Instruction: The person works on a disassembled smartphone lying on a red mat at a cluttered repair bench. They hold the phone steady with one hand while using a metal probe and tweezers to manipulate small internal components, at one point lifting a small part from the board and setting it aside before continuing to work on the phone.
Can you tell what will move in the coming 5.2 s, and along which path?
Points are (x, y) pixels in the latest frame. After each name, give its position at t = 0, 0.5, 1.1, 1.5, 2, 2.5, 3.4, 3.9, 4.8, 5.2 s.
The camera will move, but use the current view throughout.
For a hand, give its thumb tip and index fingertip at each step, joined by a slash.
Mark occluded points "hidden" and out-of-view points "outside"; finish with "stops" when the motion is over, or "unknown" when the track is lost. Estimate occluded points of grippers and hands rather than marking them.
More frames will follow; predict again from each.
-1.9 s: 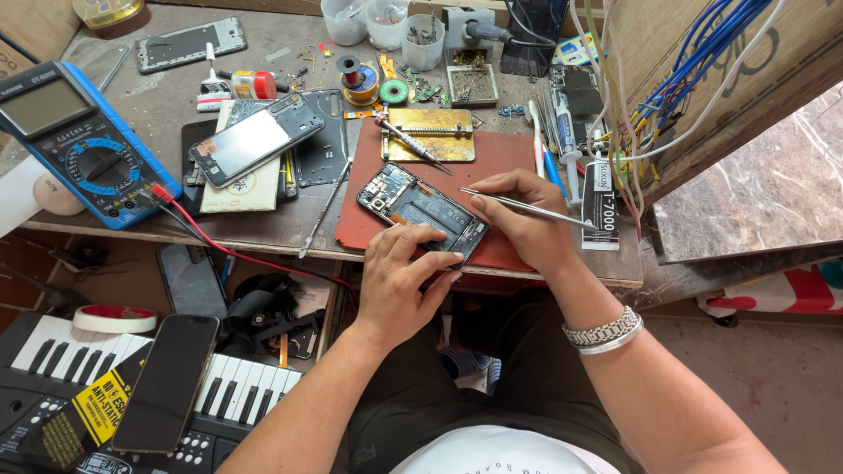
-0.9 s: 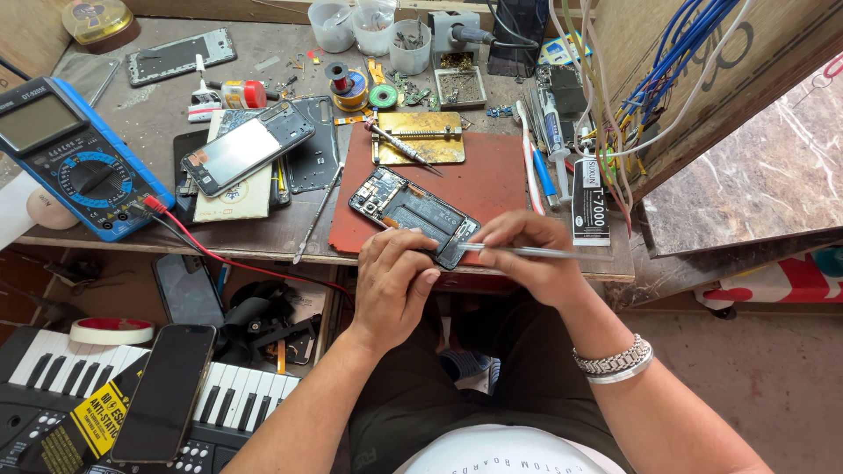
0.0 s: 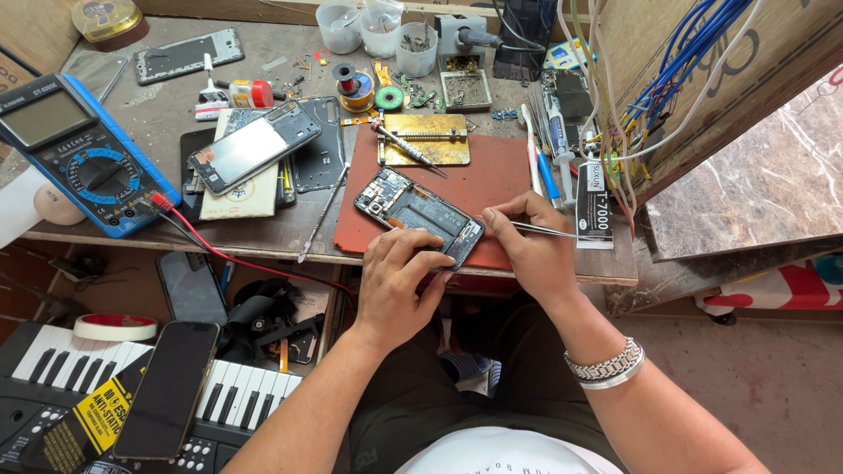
metal tweezers: (540, 229) (538, 225) (520, 190) (507, 187) (496, 180) (478, 175) (472, 169) (479, 164) (507, 205) (504, 208)
right hand: (488, 214)/(495, 217) (485, 213)/(493, 215) (467, 204)/(480, 207) (463, 203)/(474, 205) (447, 193)/(458, 195) (434, 186)/(446, 184) (422, 175)/(427, 176) (430, 159)/(436, 163) (460, 209)/(466, 201) (460, 209)/(467, 202)

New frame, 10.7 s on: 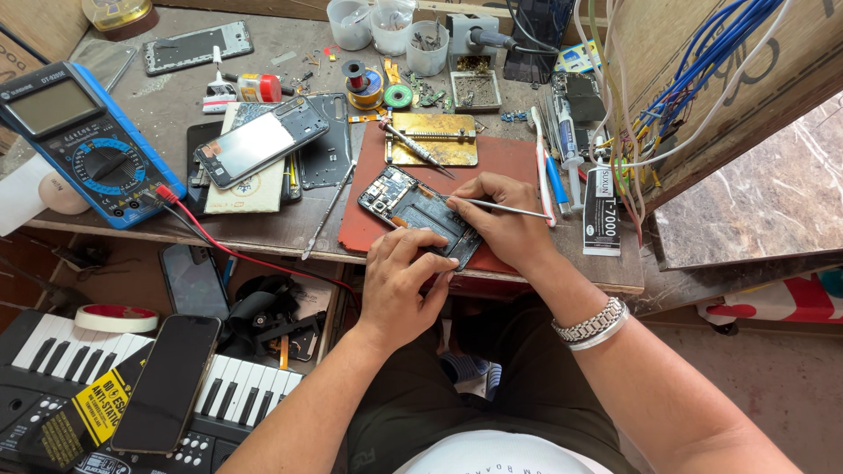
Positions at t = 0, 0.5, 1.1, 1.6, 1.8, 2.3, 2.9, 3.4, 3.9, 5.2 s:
metal tweezers: (498, 207) (500, 202) (511, 196) (507, 202) (505, 206) (499, 203) (502, 201) stops

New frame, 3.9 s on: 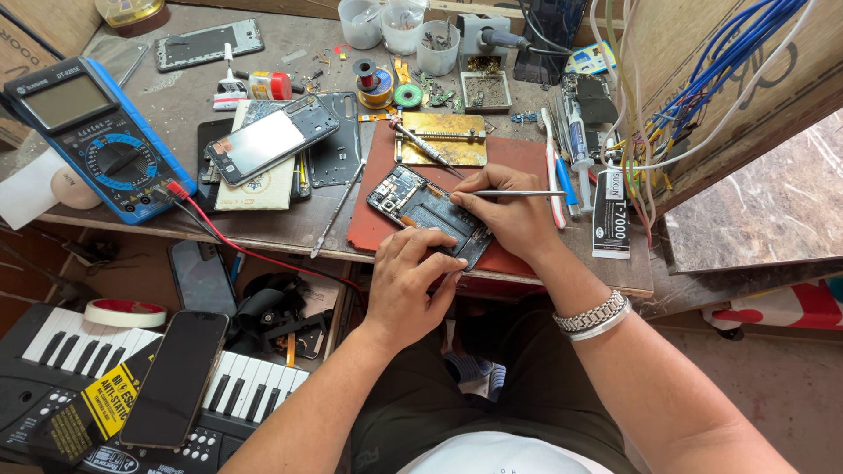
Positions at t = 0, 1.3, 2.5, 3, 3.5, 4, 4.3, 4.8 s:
metal tweezers: (508, 194) (511, 196) (504, 191) (512, 184) (546, 221) (537, 261) (555, 203) (533, 217)
left hand: (456, 274)/(458, 264) (457, 276)/(460, 265) (457, 274)/(458, 264) (456, 275)/(458, 264) (461, 272)/(453, 244) (453, 276)/(449, 272) (460, 282)/(449, 277) (456, 278)/(459, 266)
right hand: (457, 198)/(462, 192) (460, 201)/(468, 194) (453, 197)/(456, 191) (456, 188)/(462, 183) (483, 211)/(492, 200) (478, 280)/(487, 268) (500, 200)/(506, 189) (489, 210)/(491, 205)

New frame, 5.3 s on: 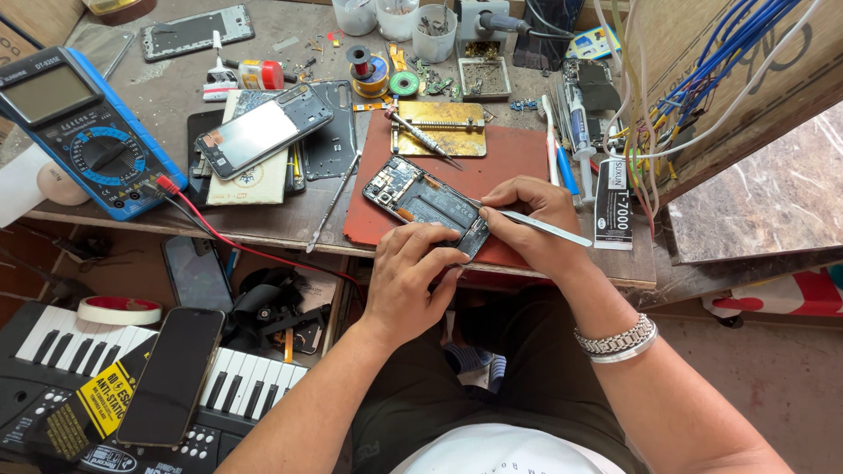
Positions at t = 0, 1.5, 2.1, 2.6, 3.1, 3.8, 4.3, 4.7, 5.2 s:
metal tweezers: (536, 224) (552, 240) (548, 231) (540, 230) (531, 225) (533, 221) (516, 187) (521, 197) (518, 203)
right hand: (485, 213)/(488, 207) (495, 224)/(509, 223) (489, 220)/(500, 215) (486, 218)/(491, 211) (481, 214)/(481, 205) (479, 211)/(482, 203) (462, 188)/(469, 183) (467, 196)/(472, 190) (465, 196)/(471, 190)

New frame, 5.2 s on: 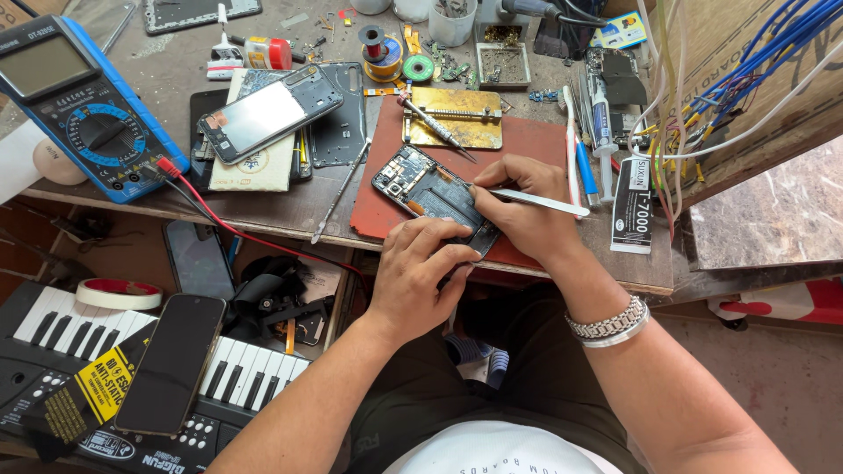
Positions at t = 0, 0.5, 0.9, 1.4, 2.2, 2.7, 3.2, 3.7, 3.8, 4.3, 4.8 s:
metal tweezers: (529, 198) (526, 199) (533, 192) (526, 199) (555, 183) (568, 184) (567, 181) (554, 178) (551, 177) (562, 179) (549, 196)
disassembled smartphone with exposed circuit board: (439, 203) (439, 203) (439, 203) (439, 203) (439, 203) (439, 203) (439, 201) (434, 204) (437, 206) (452, 211) (454, 211)
left hand: (466, 268)/(473, 256) (465, 267)/(471, 255) (463, 268)/(470, 255) (464, 268)/(471, 255) (462, 268)/(469, 255) (462, 267)/(469, 254) (446, 253)/(397, 168) (455, 257)/(392, 164) (461, 255)/(393, 171) (468, 246)/(412, 177) (465, 258)/(456, 222)
right hand: (475, 188)/(482, 183) (474, 189)/(480, 182) (474, 185)/(483, 181) (473, 192)/(482, 185) (519, 161)/(520, 152) (556, 141)/(522, 151) (548, 143)/(520, 143) (554, 135)/(510, 149) (544, 134)/(508, 150) (557, 135)/(519, 144) (515, 179)/(515, 178)

